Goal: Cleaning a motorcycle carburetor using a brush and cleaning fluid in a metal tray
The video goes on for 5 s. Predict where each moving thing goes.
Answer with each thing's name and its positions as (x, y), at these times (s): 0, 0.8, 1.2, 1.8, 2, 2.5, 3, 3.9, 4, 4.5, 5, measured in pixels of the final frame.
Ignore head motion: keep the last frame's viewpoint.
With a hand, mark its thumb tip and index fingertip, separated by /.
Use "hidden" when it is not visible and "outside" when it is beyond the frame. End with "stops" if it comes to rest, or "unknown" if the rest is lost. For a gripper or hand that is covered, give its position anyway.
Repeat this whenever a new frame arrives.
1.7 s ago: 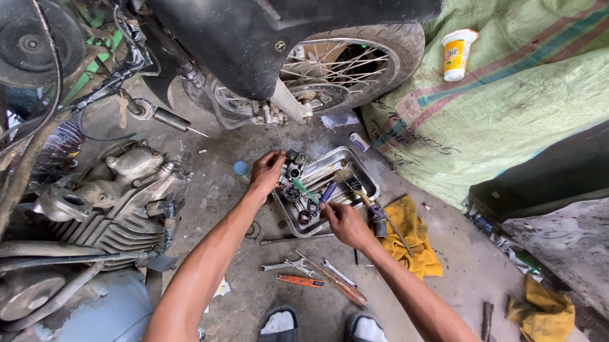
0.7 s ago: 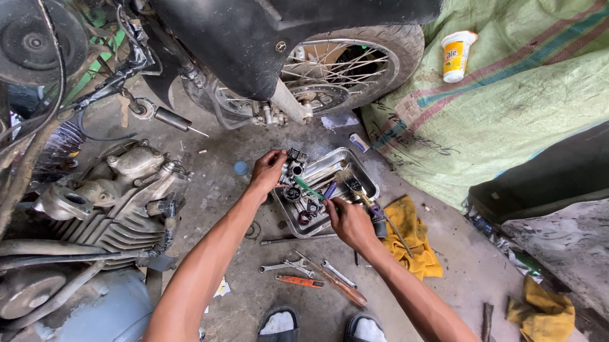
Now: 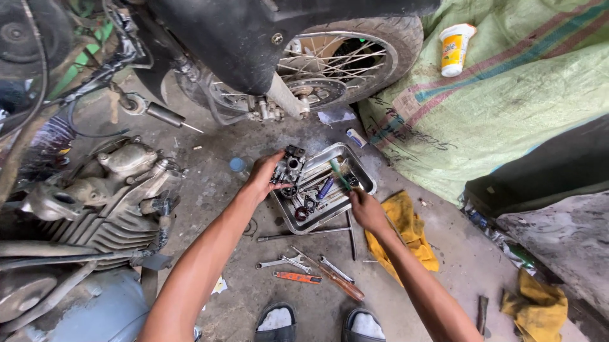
metal carburetor: (288, 168) (286, 167) (275, 147) (285, 147) (286, 147) (286, 162) (296, 171) (303, 174) (300, 169) (301, 172) (307, 175)
green toothbrush: (342, 178) (366, 217) (353, 202) stops
clear plastic bottle with blue cap: (246, 172) (246, 172) (258, 186) (255, 194) (279, 202) (368, 168) (374, 156) (375, 161) (375, 159) (374, 168) (379, 167)
left hand: (282, 149)/(283, 157) (278, 151)/(284, 158) (259, 134)/(268, 136) (274, 134)/(276, 136) (277, 135)/(276, 135) (278, 153)/(276, 158) (290, 164)/(289, 169) (301, 169)/(288, 164) (308, 173)/(293, 162) (307, 185)/(299, 156) (303, 189)/(306, 161)
right hand: (346, 193)/(347, 195) (326, 197)/(327, 187) (249, 194)/(260, 180) (248, 214)/(255, 185) (276, 209)/(285, 192) (364, 174)/(361, 148) (364, 152)/(355, 136) (369, 158)/(360, 142) (366, 157)/(358, 140) (373, 170)/(367, 152) (377, 165)/(367, 144)

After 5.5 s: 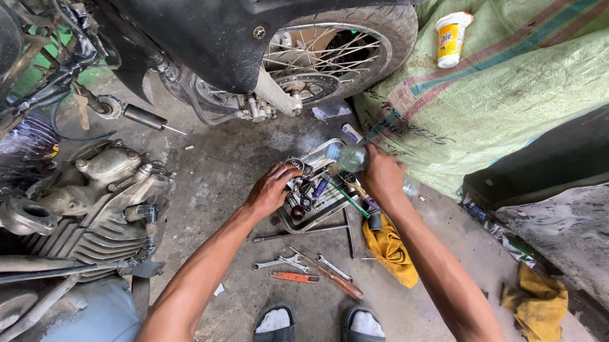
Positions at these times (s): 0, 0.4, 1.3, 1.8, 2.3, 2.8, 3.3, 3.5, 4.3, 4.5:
left hand: (285, 191)/(300, 174) (287, 185)/(299, 185) (285, 194)/(297, 196) (291, 198)/(297, 198) (297, 177)/(283, 173) (292, 170)/(287, 178) (296, 181)/(285, 173) (298, 187)/(285, 168) (293, 169)/(284, 174) (291, 160)/(292, 175)
right hand: (366, 177)/(366, 152) (372, 162)/(359, 143) (368, 164)/(357, 150) (372, 163)/(362, 148) (371, 163)/(367, 156) (372, 162)/(365, 150) (374, 161)/(370, 150) (376, 159)/(371, 151) (366, 175)/(376, 158) (369, 166)/(368, 160)

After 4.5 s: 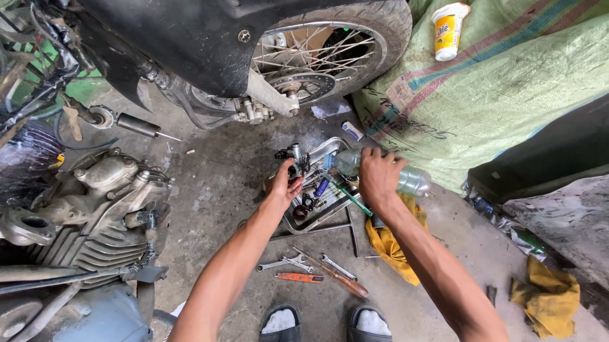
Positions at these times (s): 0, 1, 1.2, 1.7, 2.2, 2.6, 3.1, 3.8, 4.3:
metal carburetor: (294, 162) (287, 154) (289, 157) (293, 166) (292, 165) (285, 161) (292, 170) (289, 171) (299, 187)
clear plastic bottle with blue cap: (376, 171) (352, 198) (354, 200) (354, 209) (360, 211) (352, 221) (376, 198) (370, 191) (323, 152)
left hand: (292, 159)/(294, 174) (299, 156)/(295, 164) (302, 159)/(297, 167) (290, 158)/(300, 175) (292, 160)/(299, 176) (293, 162)/(291, 172) (288, 178)/(281, 169) (275, 158)/(283, 183) (312, 200)/(314, 185)
right hand: (371, 163)/(369, 157) (346, 199)/(351, 196) (344, 203)/(352, 198) (341, 208)/(355, 205) (347, 210)/(363, 207) (335, 219)/(347, 217) (371, 196)/(377, 192) (368, 196)/(373, 189) (322, 162)/(317, 135)

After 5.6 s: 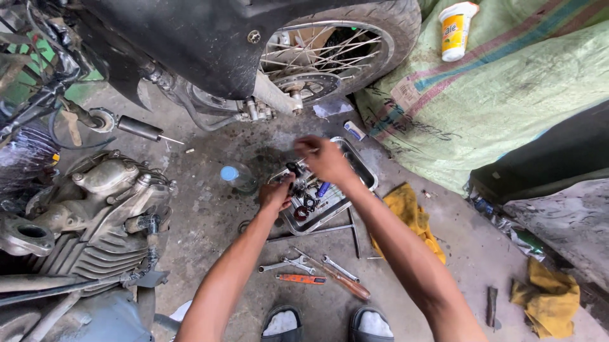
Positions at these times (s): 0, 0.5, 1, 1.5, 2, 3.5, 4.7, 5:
metal carburetor: (293, 175) (299, 174) (290, 171) (290, 171) (292, 170) (289, 167) (292, 163) (291, 162)
green toothbrush: hidden (335, 189) (328, 192) (314, 188) (318, 190) (312, 194) (317, 190) (313, 195)
left hand: (293, 175)/(287, 188) (290, 161)/(295, 186) (285, 159)/(290, 183) (283, 159)/(289, 183) (283, 159)/(296, 182) (292, 156)/(293, 180) stops
right hand: (298, 147)/(294, 145) (348, 201)/(347, 198) (332, 206)/(330, 202) (322, 205)/(322, 198) (329, 206)/(328, 198) (323, 211)/(319, 208) (334, 206)/(328, 194) (332, 205)/(327, 195)

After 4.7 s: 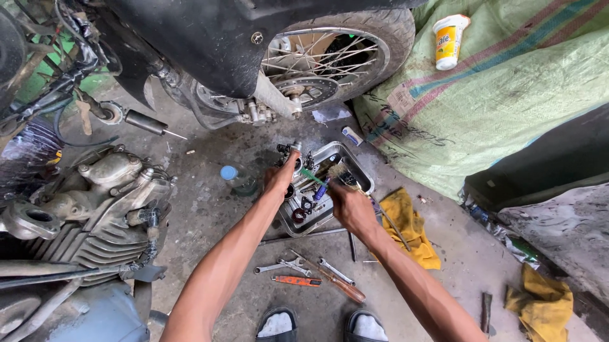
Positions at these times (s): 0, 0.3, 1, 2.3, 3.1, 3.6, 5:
metal carburetor: (294, 160) (293, 158) (293, 162) (306, 183) (285, 172) (280, 170) (286, 171)
green toothbrush: (317, 180) (313, 183) (314, 180) (322, 146) (310, 183) (304, 186) (347, 164)
left hand: (298, 156)/(292, 176) (297, 153)/(290, 172) (296, 155)/(292, 176) (309, 152)/(305, 171) (286, 156)/(278, 163) (279, 158)/(270, 163) (283, 159)/(274, 161)
right hand: (333, 199)/(327, 188) (331, 197)/(327, 188) (330, 196)/(326, 190) (317, 171)/(319, 174) (324, 205)/(326, 202) (313, 202)/(315, 207) (352, 177)/(354, 174)

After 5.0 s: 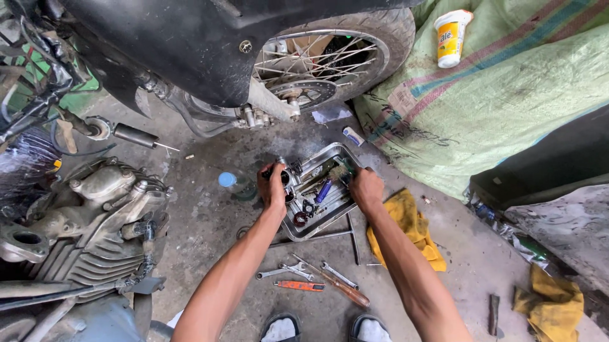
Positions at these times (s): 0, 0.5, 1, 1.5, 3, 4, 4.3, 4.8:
metal carburetor: (285, 176) (284, 175) (280, 174) (279, 173) (277, 172) (275, 174) (272, 174) (277, 171)
green toothbrush: (346, 166) (329, 168) (306, 195) (303, 195) (307, 189) (301, 189) stops
left hand: (281, 164)/(273, 165) (280, 161)/(274, 168) (278, 160)/(267, 169) (273, 164)/(264, 173) (274, 159)/(266, 156) (273, 151)/(266, 157) (268, 150)/(262, 156) (277, 146)/(269, 151)
right hand: (353, 179)/(354, 175) (338, 184)/(335, 188) (320, 218)/(316, 208) (314, 222)/(311, 215) (321, 210)/(320, 204) (315, 213)/(312, 207) (315, 213)/(312, 210) (314, 217)/(310, 217)

